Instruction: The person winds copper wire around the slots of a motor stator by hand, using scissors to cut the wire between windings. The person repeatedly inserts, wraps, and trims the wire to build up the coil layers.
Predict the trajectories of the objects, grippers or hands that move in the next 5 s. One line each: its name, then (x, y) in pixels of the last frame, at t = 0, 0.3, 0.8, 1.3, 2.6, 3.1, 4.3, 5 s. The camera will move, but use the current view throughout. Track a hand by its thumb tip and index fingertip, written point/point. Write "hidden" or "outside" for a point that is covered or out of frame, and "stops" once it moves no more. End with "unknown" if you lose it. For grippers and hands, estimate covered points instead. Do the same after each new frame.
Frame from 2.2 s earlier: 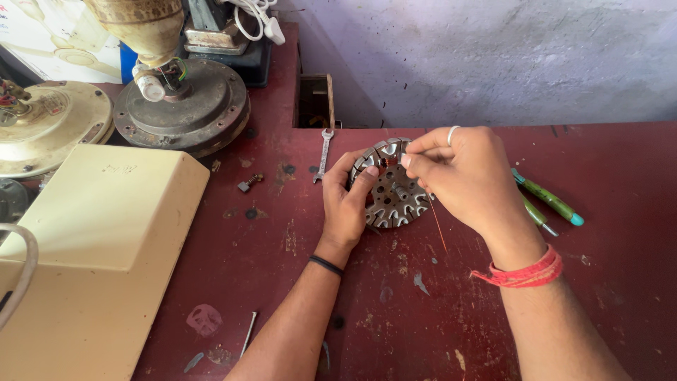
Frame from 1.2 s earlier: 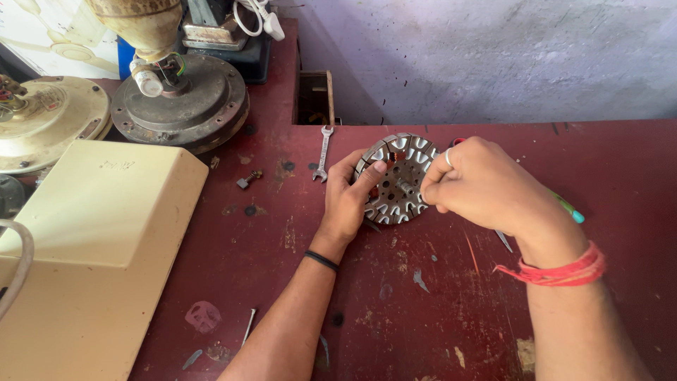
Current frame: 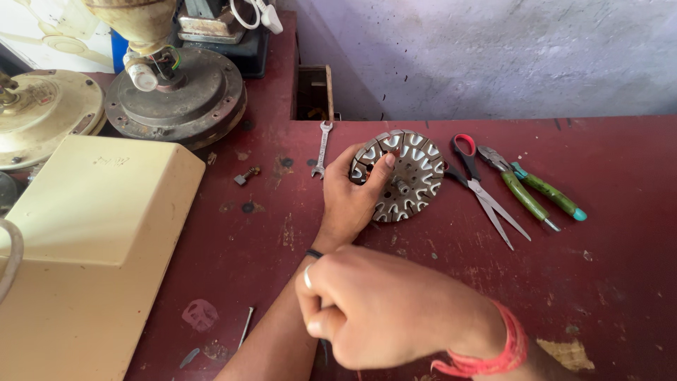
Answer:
thin copper wire: (368, 241) (369, 235) (370, 261) (370, 261) (440, 313) (479, 365) outside outside
left hand: (392, 157)/(386, 149) (393, 156)/(388, 149) (397, 155)/(391, 149) (398, 156)/(393, 150) (390, 151)/(390, 138) (394, 152)/(391, 143) (399, 145)/(393, 147) (398, 148)/(393, 144)
right hand: (333, 319)/(330, 327) (368, 329)/(382, 315) outside outside (419, 176)/(416, 174) (415, 186)/(417, 184) (377, 282)/(400, 286) (374, 373)/(405, 370)

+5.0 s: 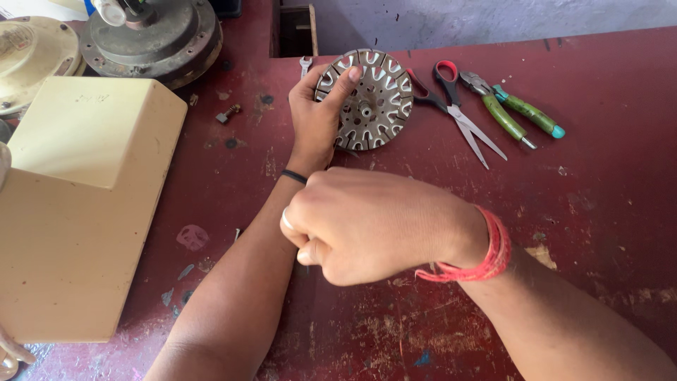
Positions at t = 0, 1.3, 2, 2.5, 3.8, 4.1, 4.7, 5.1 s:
thin copper wire: (400, 317) (428, 170) (420, 161) (414, 143) (377, 179) (399, 162) (400, 194) (383, 204)
left hand: (355, 72)/(354, 71) (341, 102)/(365, 89) (357, 85)/(343, 79) (346, 85)/(343, 77) (339, 88)/(353, 70) (340, 87)/(354, 82) (360, 91)/(358, 78) (365, 92)/(360, 77)
right hand: (317, 255)/(342, 250) (398, 110)/(388, 110) (371, 72)/(379, 72) (385, 92)/(372, 77) (371, 71)/(370, 63) (381, 100)/(374, 92) (384, 104)/(390, 118) (373, 109)/(388, 119)

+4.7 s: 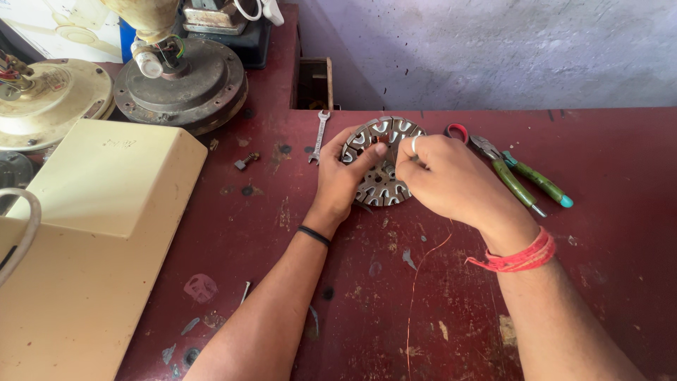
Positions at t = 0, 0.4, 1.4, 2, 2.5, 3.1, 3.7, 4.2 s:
thin copper wire: (423, 258) (405, 268) (391, 301) (405, 292) (411, 283) stops
scissors with red and black handles: (470, 167) (470, 167) (470, 167) (470, 167) (464, 175) (518, 74) (457, 94) (439, 106)
right hand: (408, 166)/(412, 178) (397, 170)/(411, 180) (352, 222)/(368, 232) (393, 241)/(409, 245) (467, 188)/(476, 175) (489, 93)/(493, 94) (430, 100)/(444, 97) (414, 110)/(424, 115)

